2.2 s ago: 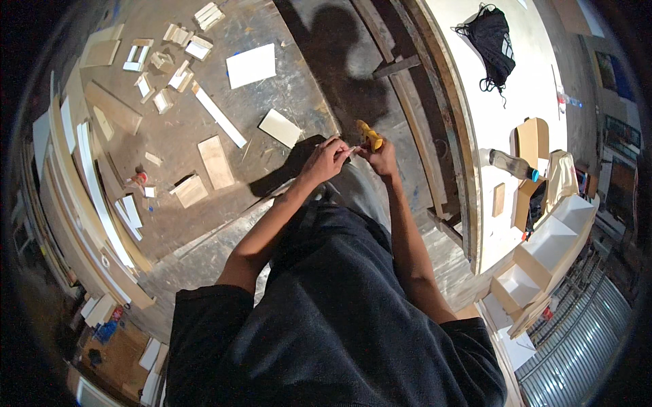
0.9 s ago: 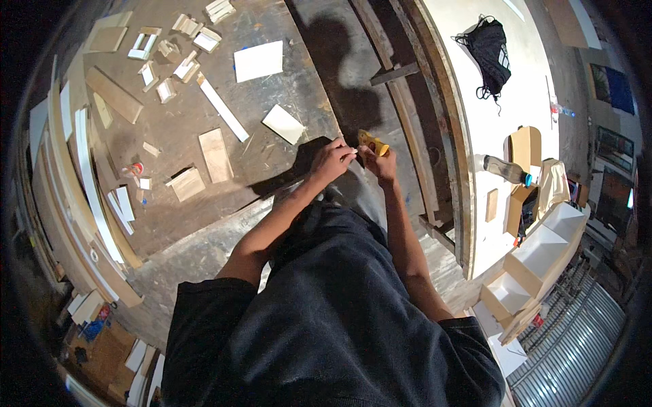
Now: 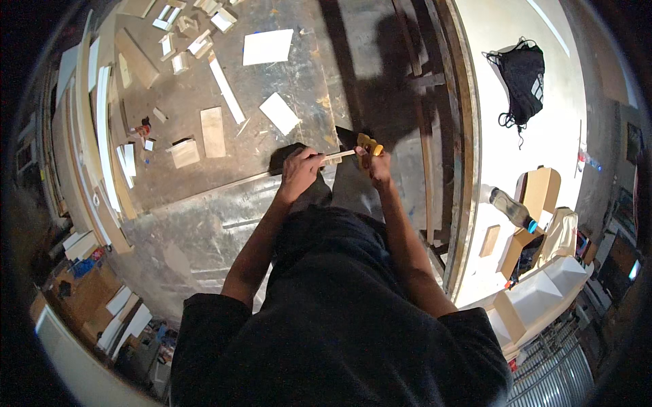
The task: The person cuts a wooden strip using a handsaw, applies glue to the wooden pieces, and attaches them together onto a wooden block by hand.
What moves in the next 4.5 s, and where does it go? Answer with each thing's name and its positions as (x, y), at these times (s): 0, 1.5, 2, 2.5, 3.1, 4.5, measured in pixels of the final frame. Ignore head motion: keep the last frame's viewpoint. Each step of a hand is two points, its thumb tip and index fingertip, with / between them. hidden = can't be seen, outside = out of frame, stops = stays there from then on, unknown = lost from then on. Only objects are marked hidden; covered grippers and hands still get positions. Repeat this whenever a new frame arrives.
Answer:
handsaw with yellow handle: (362, 141) (345, 175) (349, 176) (344, 177) (347, 170) (347, 161)
left hand: (320, 162)/(325, 156) (319, 152)/(320, 150) (325, 153)/(328, 146) (322, 153)/(325, 148) (324, 153)/(325, 149) (336, 135)/(325, 115)
right hand: (359, 147)/(365, 151) (346, 213)/(350, 217) (346, 212)/(351, 221) (341, 216)/(352, 225) (347, 213)/(357, 222) (347, 195)/(354, 206)

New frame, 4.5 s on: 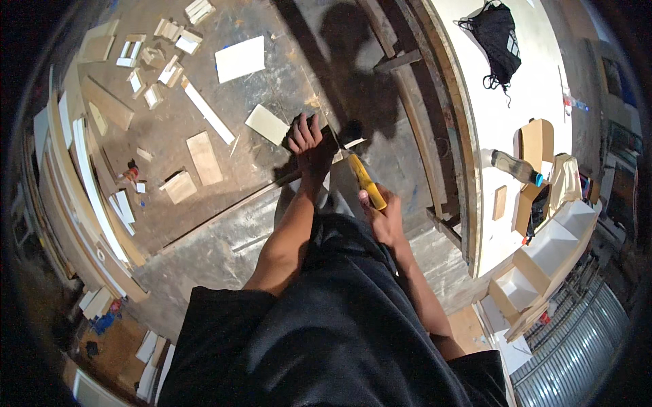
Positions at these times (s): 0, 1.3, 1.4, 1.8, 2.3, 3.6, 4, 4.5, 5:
right hand: (359, 191)/(367, 200) (363, 203)/(369, 212) (361, 205)/(367, 213) (358, 193)/(366, 202) (360, 197)/(366, 206) (359, 199)/(365, 207) (360, 200)/(366, 210) (364, 203)/(368, 210) (362, 195)/(367, 205)

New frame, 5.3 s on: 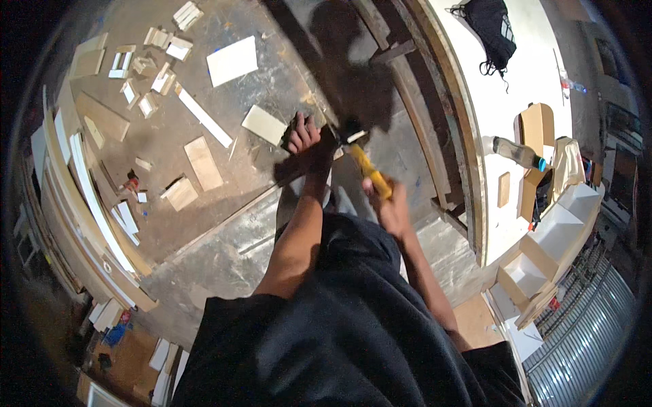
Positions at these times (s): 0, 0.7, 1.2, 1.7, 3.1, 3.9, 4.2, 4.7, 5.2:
handsaw with yellow handle: (352, 148) (358, 159) (358, 159) (363, 157) (348, 155) (352, 154) (350, 156) (358, 164) (392, 164)
left hand: (326, 131)/(314, 118) (326, 127)/(314, 117) (325, 130)/(315, 118) (336, 139)/(323, 127) (335, 157)/(339, 148) (330, 162)/(330, 146) (323, 158)/(324, 140) (325, 158)/(327, 141) (330, 157)/(333, 146)
right hand: (366, 181)/(373, 189) (370, 188)/(375, 194) (371, 197)/(377, 202) (381, 192)/(383, 201) (359, 200)/(369, 209) (357, 208)/(363, 207) (361, 202)/(369, 211) (369, 207)/(375, 215) (395, 205)/(397, 214)

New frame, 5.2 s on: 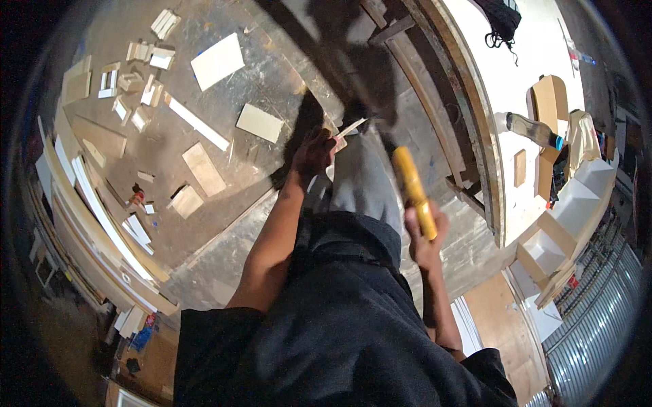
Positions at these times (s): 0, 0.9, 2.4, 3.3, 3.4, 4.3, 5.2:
handsaw with yellow handle: (397, 155) (351, 111) (385, 120) (377, 117) (376, 118) (237, 191) (265, 212)
long thin wooden strip: (262, 198) (263, 199) (259, 207) (244, 184) (245, 182) (218, 203) (218, 203)
short cut piece of wooden strip: hidden (347, 133) (377, 149) (373, 146) (370, 147) (240, 238) (191, 201)
left hand: (332, 148)/(334, 137) (336, 145)/(338, 140) (316, 148)/(318, 129) (308, 148)/(316, 134) (310, 149)/(316, 136) (233, 250)/(229, 241) (190, 202)/(191, 200)
right hand: (403, 201)/(407, 209) (358, 120)/(361, 125) (381, 135)/(387, 139) (374, 133)/(384, 134) (373, 135)/(383, 136) (247, 238)/(264, 240) (268, 238)/(278, 242)

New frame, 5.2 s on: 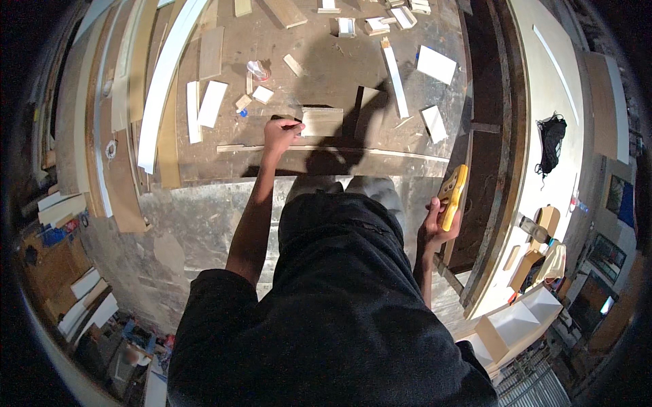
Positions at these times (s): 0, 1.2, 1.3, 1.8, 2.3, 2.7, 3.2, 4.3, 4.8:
handsaw with yellow handle: (455, 178) (454, 182) (454, 184) (454, 152) (444, 125) (428, 112) (427, 112) (411, 87) (411, 87)
short cut piece of wooden strip: (302, 126) (302, 126) (302, 126) (299, 128) (295, 162) (303, 159) (308, 148) (211, 136) (245, 85)
left hand: (302, 126)/(300, 125) (303, 124)/(301, 121) (303, 124)/(301, 122) (297, 132)/(296, 130) (292, 162)/(292, 159) (299, 161)/(299, 159) (301, 148)/(307, 143) (206, 141)/(214, 133) (249, 96)/(249, 84)
right hand: (437, 198)/(438, 206) (434, 203)/(437, 216) (433, 204)/(436, 217) (468, 207)/(455, 203) (469, 167)/(456, 161) (451, 151)/(435, 152) (431, 153)/(448, 156) (267, 66)/(276, 61) (271, 68)/(277, 70)

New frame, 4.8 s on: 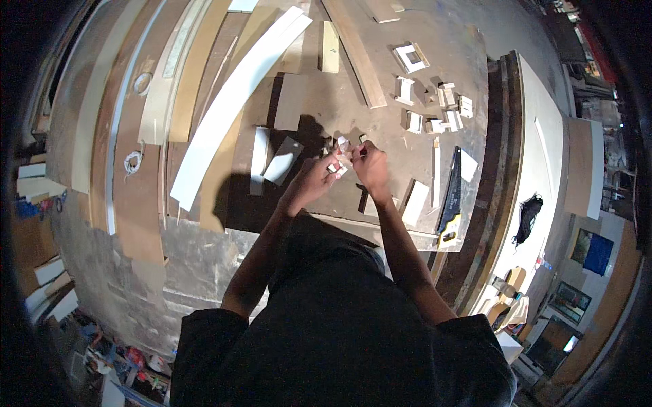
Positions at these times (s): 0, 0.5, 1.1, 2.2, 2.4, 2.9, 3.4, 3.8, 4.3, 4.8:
short cut piece of wooden strip: (335, 160) (333, 165) (330, 170) (440, 265) (440, 265) (415, 262) (390, 256) (307, 197) (329, 185) (339, 169)
flat glue spreader stick: (351, 150) (353, 153) (372, 155) (479, 256) (474, 254) (448, 247) (423, 234) (407, 179) (354, 148) (348, 150)
left hand: (338, 173)/(338, 160) (336, 173)/(336, 165) (324, 166)/(329, 165) (441, 261)/(443, 249) (438, 264)/(442, 254) (414, 262)/(419, 245) (384, 253)/(390, 243) (300, 195)/(304, 187) (323, 184)/(325, 178) (333, 176)/(338, 173)
right hand: (357, 148)/(360, 150) (357, 148)/(357, 152) (388, 159)/(386, 163) (490, 268)/(491, 250) (481, 264)/(492, 252) (470, 249)/(466, 245) (446, 233)/(441, 234) (421, 191)/(419, 184) (359, 150)/(361, 148) (351, 150)/(354, 152)

